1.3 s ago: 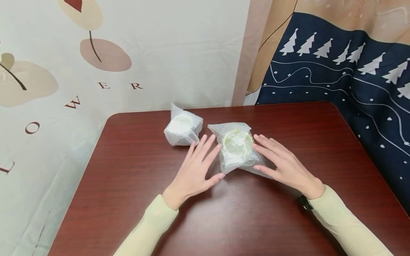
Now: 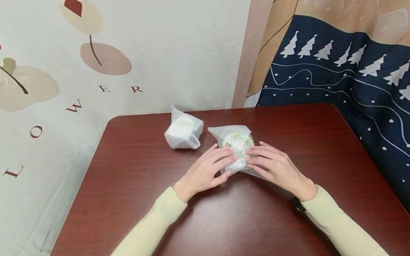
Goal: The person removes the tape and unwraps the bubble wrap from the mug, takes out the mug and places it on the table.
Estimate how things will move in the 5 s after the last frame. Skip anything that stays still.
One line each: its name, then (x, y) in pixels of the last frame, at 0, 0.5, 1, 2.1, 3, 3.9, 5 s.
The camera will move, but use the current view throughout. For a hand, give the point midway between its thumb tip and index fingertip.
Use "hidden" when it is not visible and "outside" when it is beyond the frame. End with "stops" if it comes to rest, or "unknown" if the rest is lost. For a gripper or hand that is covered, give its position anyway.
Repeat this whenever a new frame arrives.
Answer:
right hand: (242, 166) (241, 165) (242, 163) (242, 158) (242, 155) (243, 145) (241, 125)

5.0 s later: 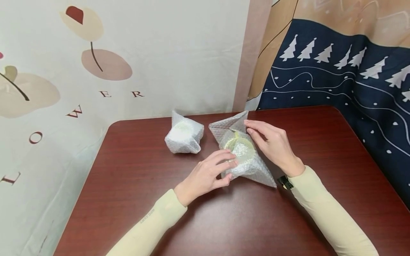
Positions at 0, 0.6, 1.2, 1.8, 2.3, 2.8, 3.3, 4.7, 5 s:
left hand: (229, 170) (228, 171) (228, 171) (228, 172) (229, 168) (228, 157) (231, 149) stops
right hand: (242, 129) (246, 132) (249, 147) (246, 150) (246, 151) (247, 151) (247, 151) (254, 155) (256, 157)

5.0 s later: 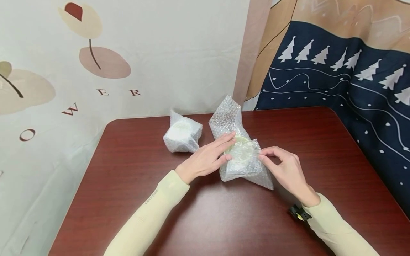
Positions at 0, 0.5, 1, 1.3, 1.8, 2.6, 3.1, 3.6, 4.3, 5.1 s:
clear bubble wrap sheet: (242, 156) (242, 158) (243, 159) (243, 161) (243, 162) (241, 164) (240, 166) stops
right hand: (254, 156) (258, 160) (260, 164) (261, 166) (259, 172) (256, 184) (250, 194) (251, 202) (253, 191) (249, 167)

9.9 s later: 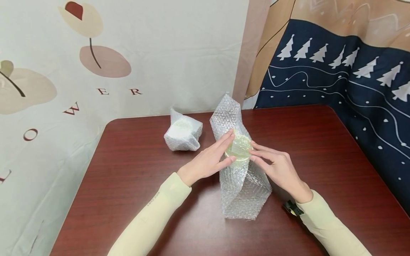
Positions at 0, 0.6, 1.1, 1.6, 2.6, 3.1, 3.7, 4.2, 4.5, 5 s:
right hand: (245, 157) (248, 153) (255, 150) (259, 148) (270, 144) (272, 144) (273, 146) (272, 146) (277, 145) (280, 140)

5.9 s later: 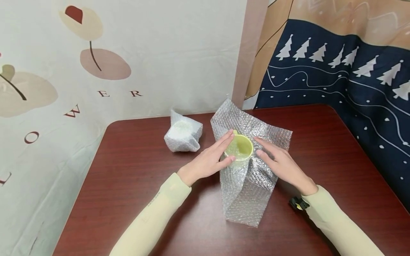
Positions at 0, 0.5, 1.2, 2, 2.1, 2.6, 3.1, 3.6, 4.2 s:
left hand: (228, 147) (228, 147) (228, 146) (243, 167) (243, 166) (243, 165) (241, 162) (238, 162) (230, 161)

